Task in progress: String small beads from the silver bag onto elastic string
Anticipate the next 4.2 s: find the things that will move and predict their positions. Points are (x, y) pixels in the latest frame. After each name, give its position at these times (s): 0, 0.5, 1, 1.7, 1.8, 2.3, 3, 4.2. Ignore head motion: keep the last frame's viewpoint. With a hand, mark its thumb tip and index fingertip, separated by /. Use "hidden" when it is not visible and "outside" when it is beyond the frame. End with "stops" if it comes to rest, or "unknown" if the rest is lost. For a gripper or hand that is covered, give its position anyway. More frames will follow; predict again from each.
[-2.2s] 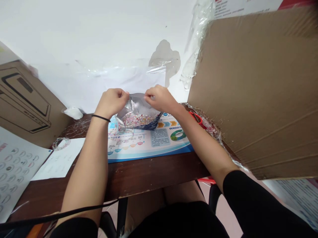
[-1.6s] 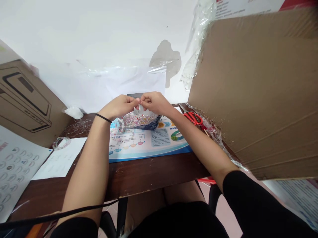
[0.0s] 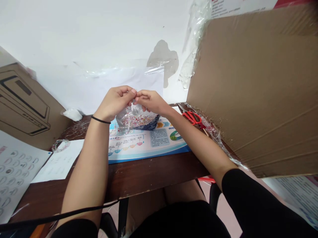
long beaded elastic string: (128, 116) (114, 109) (122, 122) (132, 119) (131, 119) (131, 121) (136, 120) (131, 143)
left hand: (136, 93)/(137, 97) (102, 75)/(106, 77) (126, 99)/(126, 105) (135, 113)/(136, 117) (130, 111)/(132, 115) (117, 100)/(120, 108) (108, 135)/(109, 139) (143, 119)/(146, 114)
right hand: (135, 99)/(134, 101) (142, 108)/(144, 112) (141, 97)/(141, 102) (137, 111)/(141, 116) (138, 111)/(142, 116) (141, 110)/(145, 114) (145, 104)/(143, 108) (139, 93)/(135, 96)

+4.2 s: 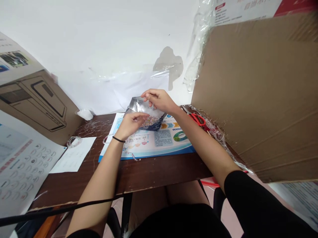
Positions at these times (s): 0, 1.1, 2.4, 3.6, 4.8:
long beaded elastic string: (136, 141) (148, 105) (148, 107) (148, 111) (121, 137)
left hand: (148, 119)/(151, 115) (146, 83)/(148, 84) (149, 92)/(151, 95) (149, 105)/(154, 104) (146, 131)/(149, 134)
right hand: (145, 95)/(142, 98) (148, 87)/(148, 90) (149, 81)/(148, 88) (149, 84)/(148, 90) (178, 135)/(163, 136)

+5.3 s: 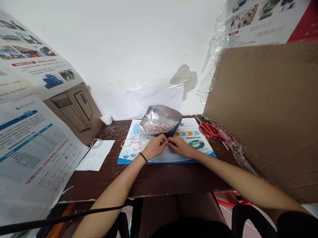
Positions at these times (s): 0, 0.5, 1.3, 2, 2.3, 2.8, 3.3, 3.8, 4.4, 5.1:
long beaded elastic string: (138, 143) (144, 149) (142, 142) (144, 133) (142, 141) (142, 144) (141, 147) (143, 138) (147, 121) (142, 109)
left hand: (167, 142)/(167, 144) (142, 135)/(140, 132) (147, 105)/(148, 108) (140, 76)/(144, 76) (149, 104)/(151, 104) (154, 117)/(150, 119) (149, 131)/(147, 135) (146, 98)/(149, 100) (149, 67)/(152, 69) unknown

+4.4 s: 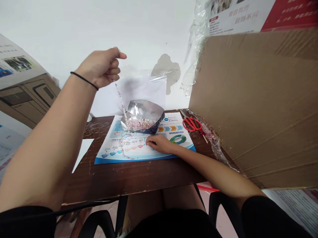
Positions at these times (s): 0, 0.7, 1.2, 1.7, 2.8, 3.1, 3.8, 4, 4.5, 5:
silver foil bag of beads: (143, 116) (143, 116) (143, 116) (143, 116) (143, 116) (143, 116) (143, 116) (143, 116) (142, 118) (149, 115)
long beaded elastic string: (125, 119) (122, 105) (122, 144) (121, 146) (126, 158) (125, 157) (124, 160) stops
right hand: (148, 144)/(147, 146) (148, 144)/(147, 146) (148, 144)/(147, 146) (148, 138)/(149, 140) (152, 133)/(152, 134) (153, 131)/(152, 133) (154, 138)/(153, 136) (148, 143)/(144, 138) (153, 129)/(152, 125) (165, 118)/(167, 120)

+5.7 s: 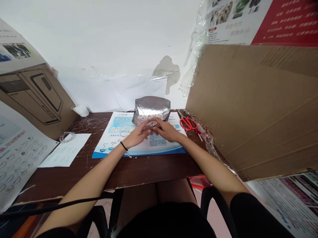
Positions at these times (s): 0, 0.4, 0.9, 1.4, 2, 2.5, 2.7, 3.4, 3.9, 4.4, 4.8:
left hand: (151, 131)/(154, 122) (151, 129)/(152, 132) (153, 134)/(150, 134) (149, 130)/(146, 130) (148, 134)/(144, 133) (133, 125)/(131, 125) (132, 126)/(133, 128) (146, 128)/(147, 127) stops
right hand: (155, 127)/(149, 122) (155, 127)/(154, 129) (150, 135)/(148, 127) (152, 136)/(152, 136) (149, 136)/(149, 138) (150, 134)/(150, 137) (149, 134)/(148, 136) (152, 128)/(152, 130) stops

